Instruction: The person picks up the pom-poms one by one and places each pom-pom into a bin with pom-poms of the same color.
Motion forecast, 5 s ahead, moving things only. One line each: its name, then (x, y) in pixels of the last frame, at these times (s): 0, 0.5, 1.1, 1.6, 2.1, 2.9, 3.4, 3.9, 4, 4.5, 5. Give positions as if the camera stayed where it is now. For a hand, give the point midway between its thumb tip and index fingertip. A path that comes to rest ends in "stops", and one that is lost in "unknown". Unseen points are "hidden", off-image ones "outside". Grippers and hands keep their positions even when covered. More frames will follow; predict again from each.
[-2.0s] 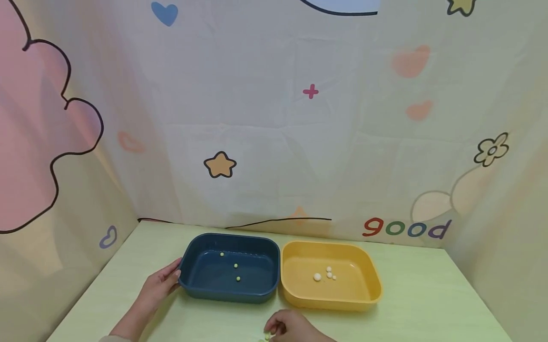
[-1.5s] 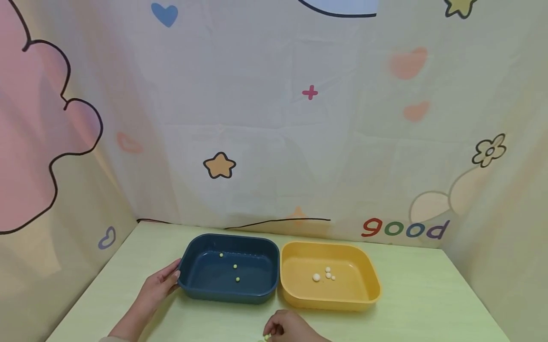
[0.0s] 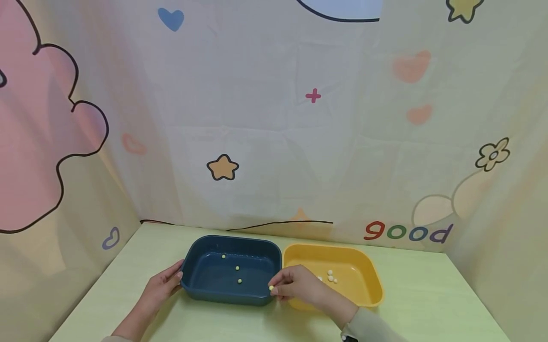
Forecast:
small yellow pom-pom: (271, 288) (266, 267) (264, 251) (260, 249) (259, 255) (250, 261) (247, 269) (237, 275) stops
right hand: (274, 281) (270, 260) (268, 247) (263, 245) (262, 249) (253, 256) (251, 263) (251, 258) (250, 255) (247, 242) (243, 240)

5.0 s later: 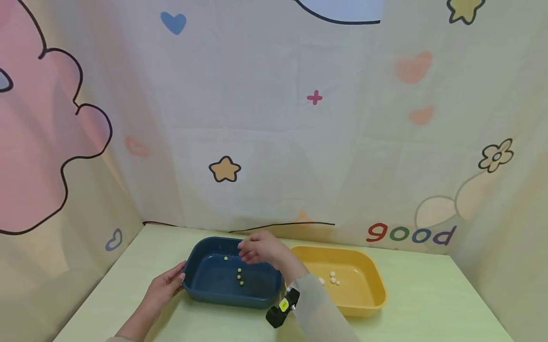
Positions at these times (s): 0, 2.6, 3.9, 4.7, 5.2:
larger yellow pom-pom: hidden hidden (267, 294) (258, 254) (256, 240)
right hand: (244, 242) (267, 336) (270, 290) (263, 251) (260, 237)

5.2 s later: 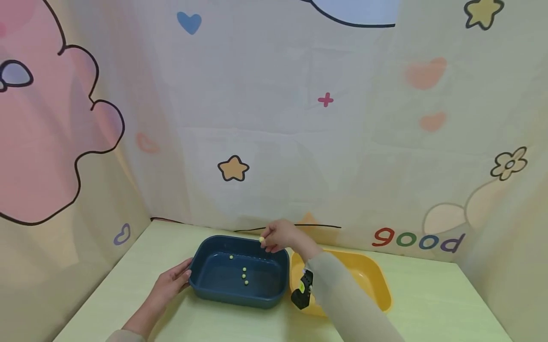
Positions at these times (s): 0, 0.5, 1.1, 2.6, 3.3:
larger yellow pom-pom: (262, 239) (261, 236) (257, 249) (254, 272) (248, 278)
right hand: (266, 237) (265, 233) (262, 246) (259, 267) (255, 257)

